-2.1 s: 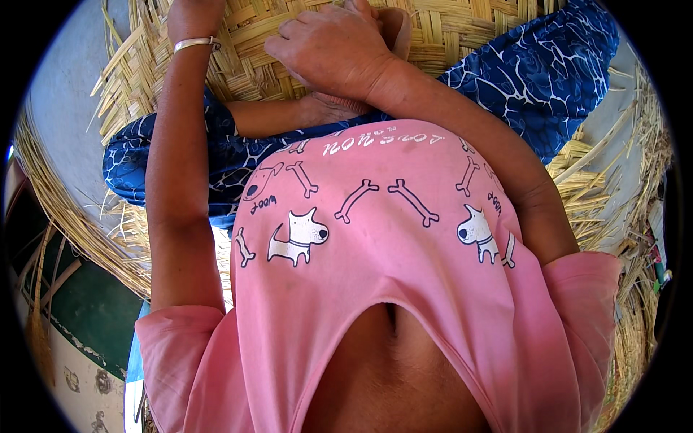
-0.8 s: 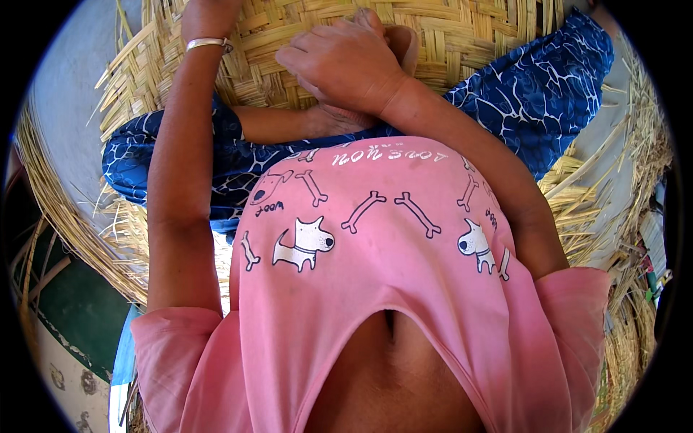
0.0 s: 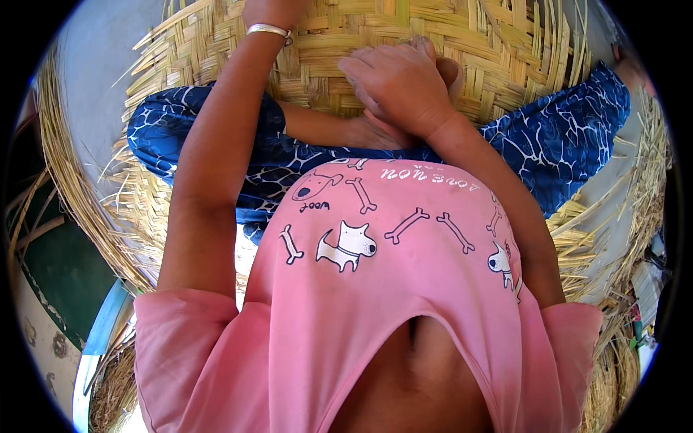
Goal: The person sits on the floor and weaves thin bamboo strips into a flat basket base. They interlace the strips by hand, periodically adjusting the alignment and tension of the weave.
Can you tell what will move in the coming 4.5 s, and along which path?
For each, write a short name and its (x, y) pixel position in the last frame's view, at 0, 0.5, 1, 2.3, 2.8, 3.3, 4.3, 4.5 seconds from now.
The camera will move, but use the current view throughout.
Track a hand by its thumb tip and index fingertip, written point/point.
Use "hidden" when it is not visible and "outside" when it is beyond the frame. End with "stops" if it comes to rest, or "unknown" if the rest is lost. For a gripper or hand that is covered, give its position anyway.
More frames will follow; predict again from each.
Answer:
left hand: outside outside outside outside (339, 5)/outside (384, 18)/(386, 1) (352, 33)/(333, 28) (339, 34)/(341, 27)
right hand: (367, 81)/(353, 66) (366, 79)/(361, 70) (366, 76)/(364, 70) (364, 79)/(367, 73) (369, 85)/(370, 77) (544, 162)/(553, 153) (506, 259)/(511, 267) (505, 263)/(511, 269)

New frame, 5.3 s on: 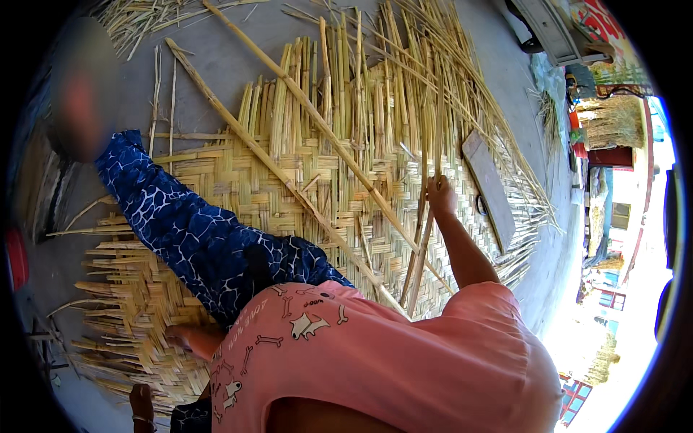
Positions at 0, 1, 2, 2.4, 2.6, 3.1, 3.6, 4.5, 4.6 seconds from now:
long flat bamboo strip: (437, 173) (413, 160) (419, 15) (57, 125) (33, 275) hidden (153, 349) (204, 411) (209, 411)
left hand: (145, 384)/(148, 389) (157, 384)/(158, 385) (141, 383)/(149, 384) (153, 368)/(158, 340) (85, 401)/(90, 339) unknown
right hand: (430, 178)/(433, 183) (416, 166)/(423, 167) outside unknown

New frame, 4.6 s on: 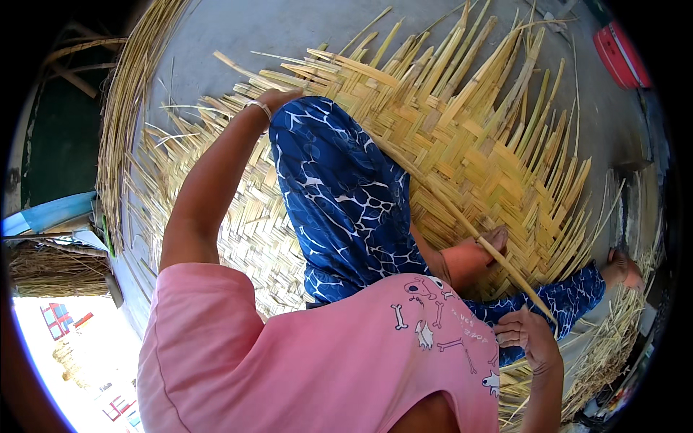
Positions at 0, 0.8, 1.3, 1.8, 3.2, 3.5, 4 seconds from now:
long flat bamboo strip: (430, 186) (417, 167) stops
left hand: (301, 87)/(298, 100) (328, 46)/(339, 51) (372, 37)/(383, 50) (393, 74)/(386, 74) (330, 66)/(333, 64) (325, 63)/(329, 60) (313, 57)/(317, 52)
right hand: (528, 304)/(508, 319) (386, 81)/(391, 74) (387, 79)/(393, 80) (398, 79)/(403, 82) (411, 125)/(411, 105) (424, 138)/(430, 118) unknown

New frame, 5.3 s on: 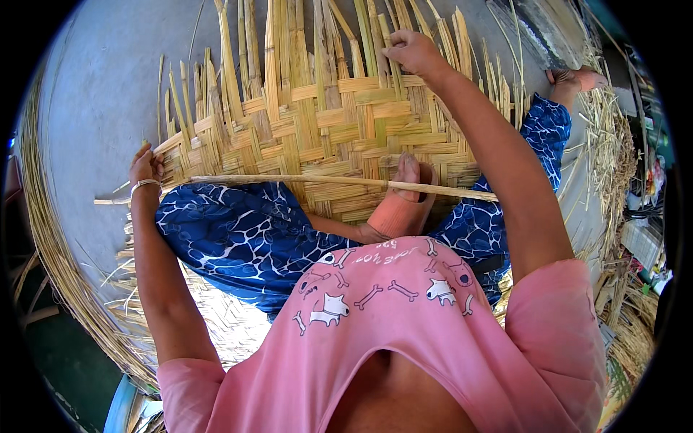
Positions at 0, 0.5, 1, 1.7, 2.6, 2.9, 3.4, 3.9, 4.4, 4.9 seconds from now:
long flat bamboo strip: (346, 181) (346, 181) (346, 181) (346, 181) (346, 181) (346, 181) (346, 181) (346, 181) (351, 174) (341, 145)
left hand: (148, 151)/(149, 143) (149, 150)/(150, 143) (153, 149)/(152, 141) (155, 148)/(154, 139) (269, 124)/(255, 87) (269, 127)/(257, 95) (302, 141)/(290, 108) (302, 142)/(297, 110) (330, 143)/(326, 143) (305, 145)/(309, 142)
right hand: (383, 50)/(390, 42) (389, 61)/(399, 54) (392, 65)/(398, 57) (383, 64)/(402, 43) (366, 71)/(394, 55) (365, 74)/(394, 58) (329, 100)/(339, 55) (309, 101)/(322, 57) (374, 183)/(371, 167) (382, 184)/(384, 175)

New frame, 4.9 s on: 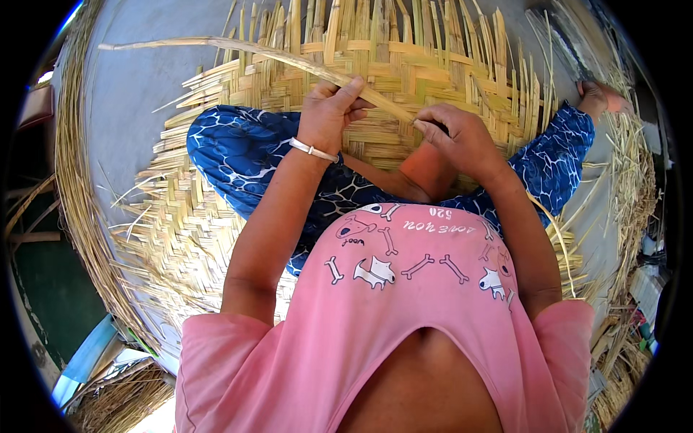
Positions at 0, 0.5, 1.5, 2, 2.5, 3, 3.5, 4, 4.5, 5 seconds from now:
long flat bamboo strip: (384, 104) (381, 108) (394, 100) (391, 108) (394, 135) (402, 119) (404, 129) (417, 129) (407, 97) (404, 112)
left hand: (356, 82)/(360, 83) (356, 85)/(351, 89) (367, 82)/(371, 80) (360, 83)/(358, 83) (376, 108)/(383, 97) (378, 101)/(380, 103) (390, 99)/(386, 101) (375, 89)/(370, 89) (349, 69)/(350, 70) (389, 97)/(393, 93)
right hand: (421, 125)/(423, 123) (406, 128)/(407, 124) (413, 121)/(410, 121) (407, 122)/(412, 126) (419, 163)/(415, 170) (424, 140)/(443, 143) (428, 163)/(446, 166) (488, 195)/(502, 198) (549, 181)/(559, 184) (403, 125)/(405, 126)

